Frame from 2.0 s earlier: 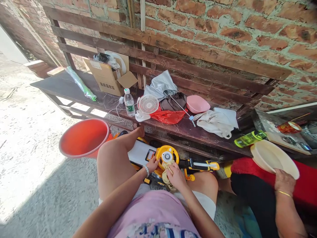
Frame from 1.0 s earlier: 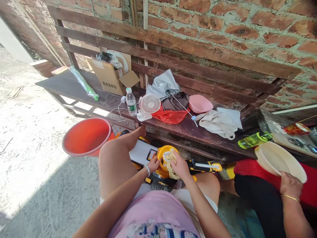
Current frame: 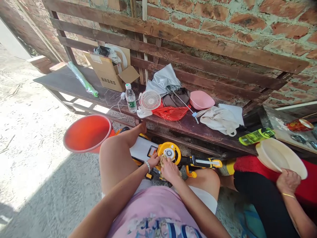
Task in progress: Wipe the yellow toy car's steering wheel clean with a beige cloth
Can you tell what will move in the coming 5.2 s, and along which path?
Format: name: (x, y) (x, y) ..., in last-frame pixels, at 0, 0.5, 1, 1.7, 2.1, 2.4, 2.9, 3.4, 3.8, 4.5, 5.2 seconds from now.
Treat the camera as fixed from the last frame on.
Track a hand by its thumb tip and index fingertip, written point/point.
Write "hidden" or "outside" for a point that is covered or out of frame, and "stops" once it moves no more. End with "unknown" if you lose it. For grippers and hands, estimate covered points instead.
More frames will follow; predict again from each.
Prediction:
beige cloth: (164, 163) (171, 165) (167, 157) (171, 153) (169, 162) (172, 170) (173, 156) (172, 164) (174, 159) (163, 165) (177, 152)
left hand: (163, 156)/(162, 156) (164, 156)/(162, 157) (163, 157)/(162, 157) (164, 156)/(162, 156) (157, 151)/(160, 153) (161, 153)/(160, 153) (163, 154)/(161, 155) (162, 155)/(161, 155) (163, 153)/(162, 155) (160, 152)/(160, 152) (163, 154)/(161, 155)
right hand: (163, 167)/(163, 160) (173, 164)/(170, 157) (164, 157)/(163, 155) (169, 144)/(167, 143) (161, 164)/(159, 164) (175, 174)/(168, 172) (171, 153)/(168, 150) (168, 166)/(165, 163) (174, 144)/(174, 142) (165, 171)/(162, 170) (173, 147)/(170, 141)

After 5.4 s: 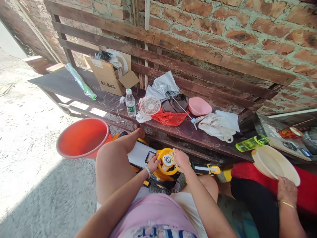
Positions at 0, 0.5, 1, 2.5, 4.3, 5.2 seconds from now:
beige cloth: (176, 161) (174, 172) (167, 180) hidden (175, 173) (171, 167)
right hand: (176, 154)/(175, 153) (174, 171)/(177, 164) (169, 175)/(167, 172) unknown

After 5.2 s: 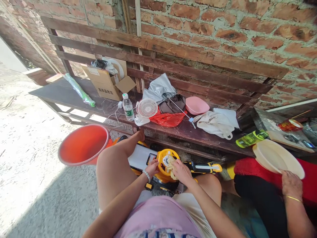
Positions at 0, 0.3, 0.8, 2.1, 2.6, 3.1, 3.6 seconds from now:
beige cloth: (172, 167) (176, 164) (174, 185) (192, 164) (180, 163) (171, 158) (166, 164)
left hand: (161, 162)/(161, 161) (162, 165)/(161, 167) (162, 165)/(161, 165) (162, 165)/(160, 166) (170, 169)/(170, 159) (159, 155)/(160, 155) (166, 155)/(172, 155)
right hand: (174, 168)/(171, 165) (176, 158)/(178, 153) (178, 169)/(175, 172) (199, 151)/(198, 156) (184, 156)/(183, 153) (181, 159)/(186, 150) (164, 175)/(170, 154)

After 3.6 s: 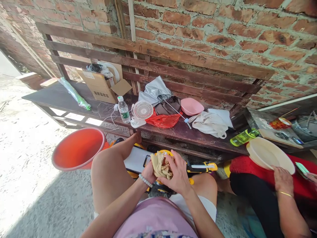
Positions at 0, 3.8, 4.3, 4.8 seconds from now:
beige cloth: (161, 165) (189, 160) (179, 160) (182, 161)
left hand: (161, 156)/(167, 156) (158, 173)/(161, 161) stops
right hand: (160, 176)/(165, 155) (192, 162)/(192, 160) (181, 162)/(179, 161) unknown

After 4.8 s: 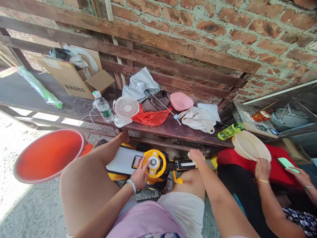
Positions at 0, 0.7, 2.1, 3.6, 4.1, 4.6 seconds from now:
beige cloth: (172, 159) (177, 161) (174, 179) (155, 184) (158, 185) (162, 185)

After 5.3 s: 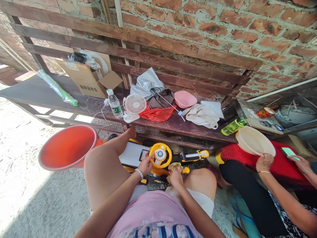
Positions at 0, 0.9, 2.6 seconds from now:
beige cloth: (174, 169) (172, 170) (146, 164)
left hand: (152, 162)/(154, 153) (151, 162)/(154, 153) (141, 154)/(140, 152)
right hand: (173, 170)/(172, 168) (169, 171)/(172, 164) (148, 174)/(144, 173)

